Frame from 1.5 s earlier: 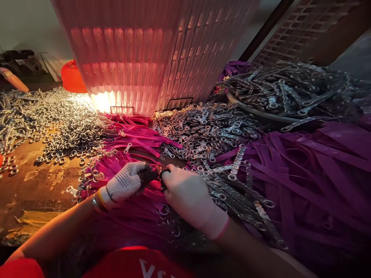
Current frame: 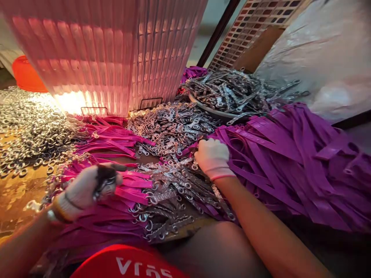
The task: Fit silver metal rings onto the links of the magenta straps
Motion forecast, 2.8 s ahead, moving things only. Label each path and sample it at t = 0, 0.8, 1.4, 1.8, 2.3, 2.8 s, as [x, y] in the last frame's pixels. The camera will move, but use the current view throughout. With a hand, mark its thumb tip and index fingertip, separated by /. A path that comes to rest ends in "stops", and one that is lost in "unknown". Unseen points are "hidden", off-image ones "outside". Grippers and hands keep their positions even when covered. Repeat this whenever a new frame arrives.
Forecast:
silver metal link strip: [183, 163] [193, 159] stops
left hand: [116, 170]/[122, 171] [123, 183]/[124, 185] [135, 161]/[138, 164] [136, 165]/[136, 163] [136, 161]/[135, 155] [127, 152]/[132, 157]
right hand: [201, 149]/[202, 147] [140, 188]/[135, 185] [146, 172]/[146, 175] [163, 163]/[155, 159] [169, 161]/[160, 158] [154, 165]/[144, 163]

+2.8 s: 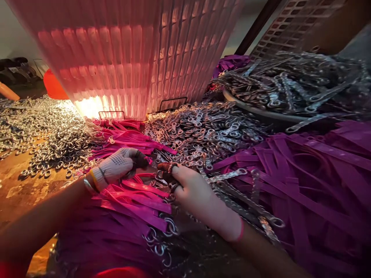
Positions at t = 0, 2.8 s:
magenta strap with metal link: [139, 176] [158, 187]
left hand: [141, 163]/[147, 168] [139, 189]/[149, 186]
right hand: [174, 182]/[160, 177] [230, 179]/[216, 180]

